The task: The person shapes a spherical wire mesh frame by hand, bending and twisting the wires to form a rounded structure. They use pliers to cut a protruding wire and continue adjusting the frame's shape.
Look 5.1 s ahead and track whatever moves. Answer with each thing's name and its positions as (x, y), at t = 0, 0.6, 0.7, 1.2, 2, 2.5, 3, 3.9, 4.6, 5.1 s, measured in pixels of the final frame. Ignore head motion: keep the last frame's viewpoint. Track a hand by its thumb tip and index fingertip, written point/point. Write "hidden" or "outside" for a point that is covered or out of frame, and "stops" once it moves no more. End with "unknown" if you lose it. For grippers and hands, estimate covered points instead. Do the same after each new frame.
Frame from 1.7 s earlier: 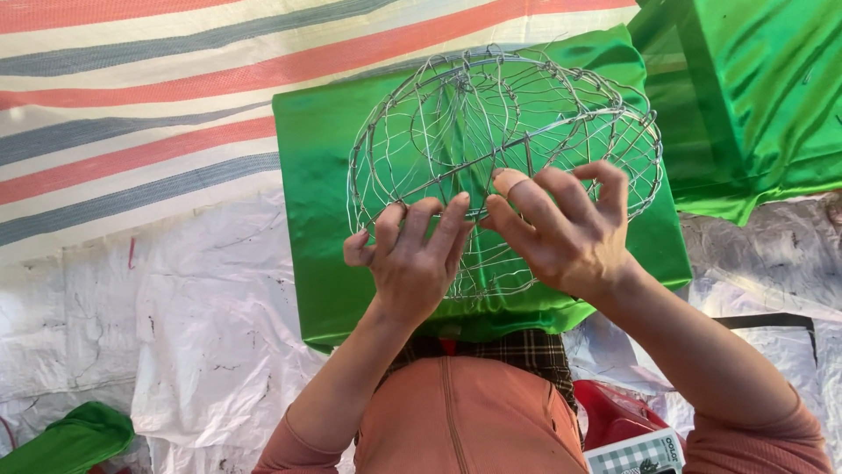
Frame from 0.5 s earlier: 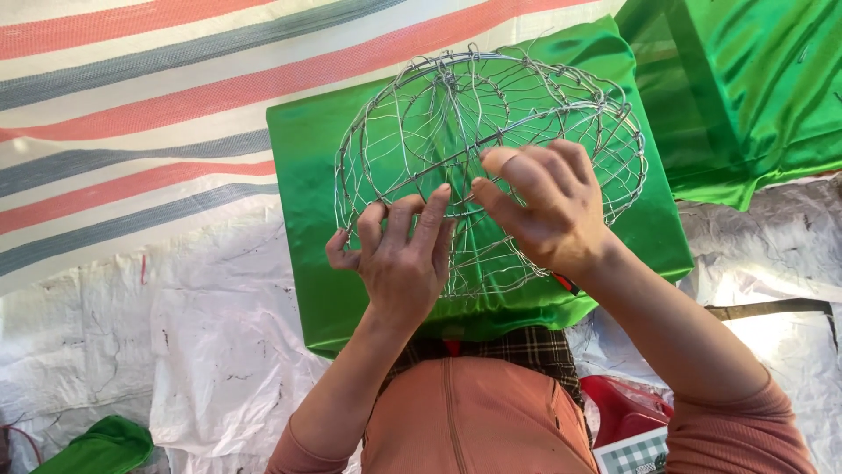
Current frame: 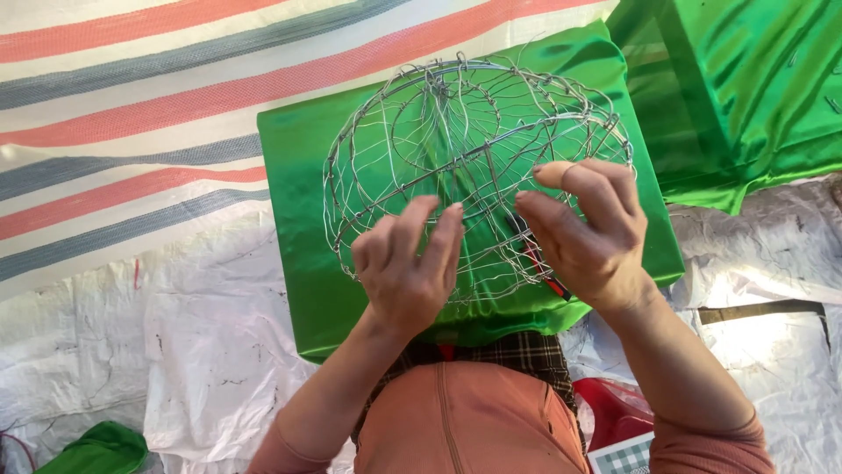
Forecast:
left hand: (459, 224)/(457, 207) (465, 203)/(456, 191) (466, 205)/(460, 182) (452, 224)/(440, 214) (429, 222)/(452, 188) (439, 225)/(459, 197) (451, 229)/(457, 214) (440, 209)/(460, 196) (467, 197)/(460, 213) (532, 171)/(530, 155)
right hand: (521, 197)/(519, 199) (534, 180)/(519, 191) (537, 196)/(533, 201) (486, 246)/(479, 239) (476, 200)/(459, 209) (491, 193)/(473, 206) (558, 212)/(561, 218) (524, 179)/(520, 193) (585, 155)/(587, 162) (576, 145)/(565, 140)

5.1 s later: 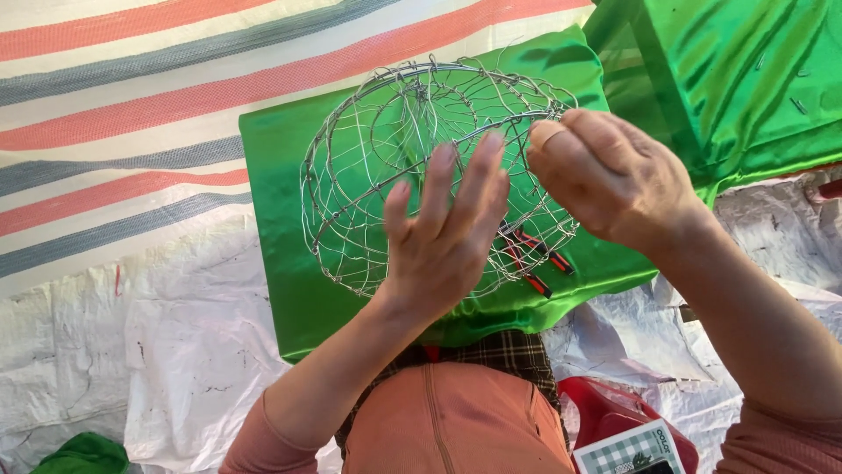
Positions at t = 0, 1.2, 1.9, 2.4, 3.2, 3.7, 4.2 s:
left hand: (505, 171)/(501, 154) (500, 173)/(455, 196) (497, 182)/(458, 208) (477, 177)/(452, 201) (472, 182)/(449, 205) (465, 157)/(459, 166) (409, 208)/(390, 193)
right hand: (544, 144)/(534, 139) (536, 175)/(548, 156) (513, 172)/(523, 153) (506, 167)/(514, 152) (505, 168)/(510, 141) (507, 156)/(519, 131) (534, 140)/(567, 86)

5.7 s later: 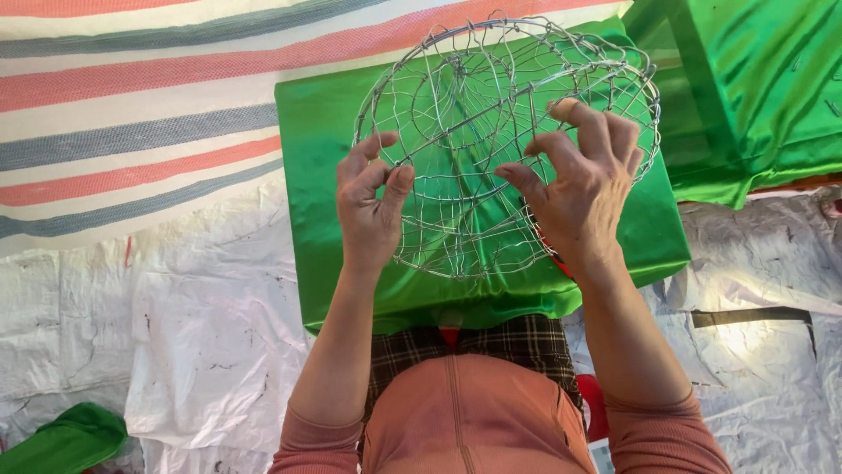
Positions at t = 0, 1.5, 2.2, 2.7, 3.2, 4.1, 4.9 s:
left hand: (409, 170)/(401, 198) (452, 232)/(465, 229) (474, 218)/(472, 224) (470, 225)/(477, 233) (476, 235)/(477, 244) (470, 213)/(476, 198) (476, 208)/(474, 193)
right hand: (496, 174)/(534, 152) (503, 200)/(506, 211) (517, 219)/(513, 214) (486, 208)/(478, 216) (484, 204)/(475, 210) (499, 213)/(511, 188) (489, 213)/(502, 212)

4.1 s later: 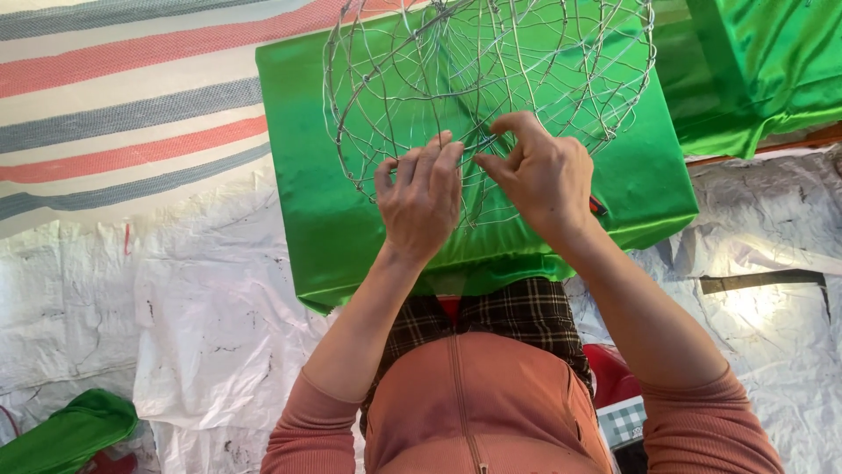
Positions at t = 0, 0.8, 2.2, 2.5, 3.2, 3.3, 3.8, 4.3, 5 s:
spherical silver wire mesh frame: (484, 87) (484, 82) (478, 81) (472, 80) (473, 73) (472, 69) (472, 68) (464, 68) (475, 45)
left hand: (454, 160)/(460, 141) (460, 151)/(457, 135) (451, 166)/(451, 173) (455, 164)/(442, 185) (465, 164)/(443, 173) (463, 163)/(443, 171) (454, 151)/(450, 144) (435, 153)/(442, 129) (400, 53)/(399, 12)
right hand: (487, 160)/(499, 132) (476, 161)/(490, 160) (476, 158)/(511, 161) (476, 166)/(511, 140) (483, 152)/(506, 128) (473, 154)/(506, 124) (533, 136)/(540, 87) (517, 140)/(525, 119) (570, 16)/outside

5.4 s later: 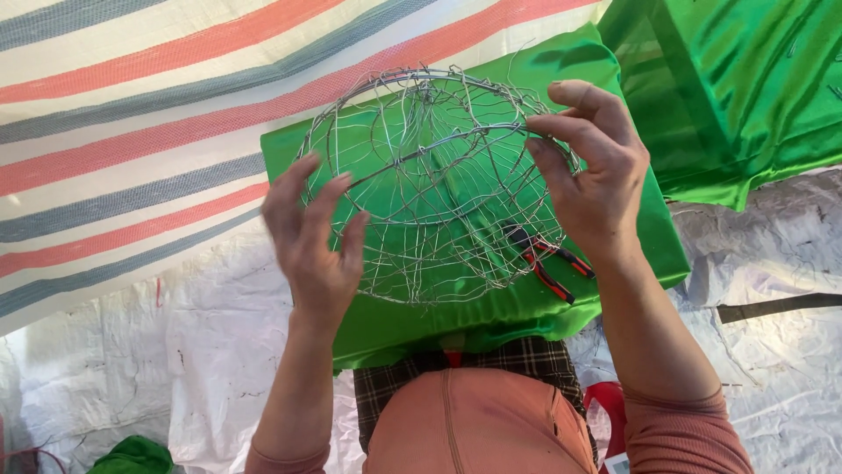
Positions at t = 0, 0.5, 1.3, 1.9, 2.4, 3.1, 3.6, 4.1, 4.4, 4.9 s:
spherical silver wire mesh frame: (437, 182) (433, 183) (423, 184) (430, 180) (421, 178) (428, 179) (424, 183) (417, 184) (420, 186) (433, 184)
left hand: (363, 206)/(349, 180) (340, 231)/(315, 205) (353, 244)/(292, 222) (394, 221)/(372, 191) (401, 215)/(369, 164) (405, 217)/(368, 168) (366, 202)/(361, 191) (365, 204)/(358, 196) (427, 212)/(417, 180) (452, 175)/(448, 143)
right hand: (533, 137)/(532, 120) (553, 158)/(557, 136) (507, 200)/(556, 130) (475, 191)/(521, 108) (478, 179)/(447, 131) (466, 177)/(454, 124) (479, 152)/(452, 131) (489, 149)/(446, 131) (487, 154)/(439, 136) (491, 149)/(448, 121)

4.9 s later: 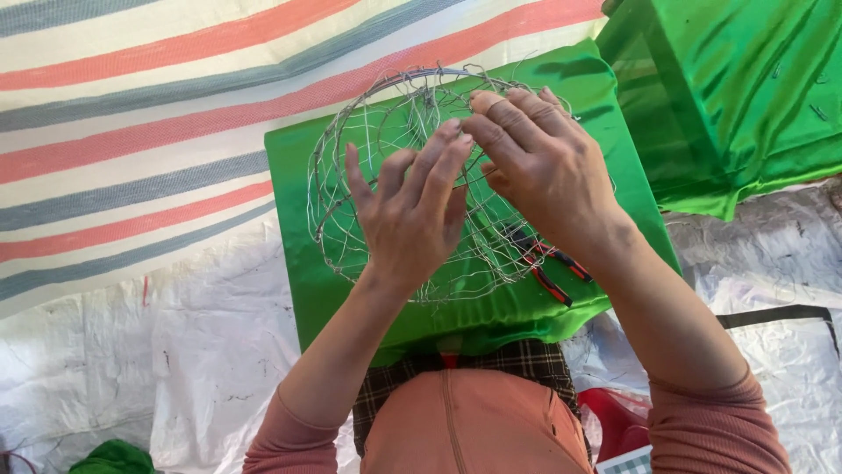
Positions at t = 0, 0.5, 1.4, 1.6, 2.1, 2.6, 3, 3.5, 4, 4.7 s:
spherical silver wire mesh frame: (447, 182) (456, 175) (444, 177) (445, 177) (446, 175) (437, 179) (438, 179) (435, 178) (413, 186) (417, 187)
left hand: (467, 174)/(465, 142) (446, 180)/(438, 166) (517, 149)/(498, 172) (515, 154)/(502, 163) (480, 151)/(468, 148) (502, 169)/(463, 190) (502, 150)/(460, 179) (322, 211)/(326, 197) (384, 228)/(369, 215) (383, 216)/(367, 219)
right hand: (504, 151)/(465, 122) (543, 157)/(571, 115) (538, 145)/(557, 117) (539, 149)/(553, 123) (539, 143)/(554, 139) (519, 150)/(532, 152) (521, 150)/(539, 144) (530, 124)/(542, 90) (548, 120)/(538, 97) (479, 167)/(503, 108)

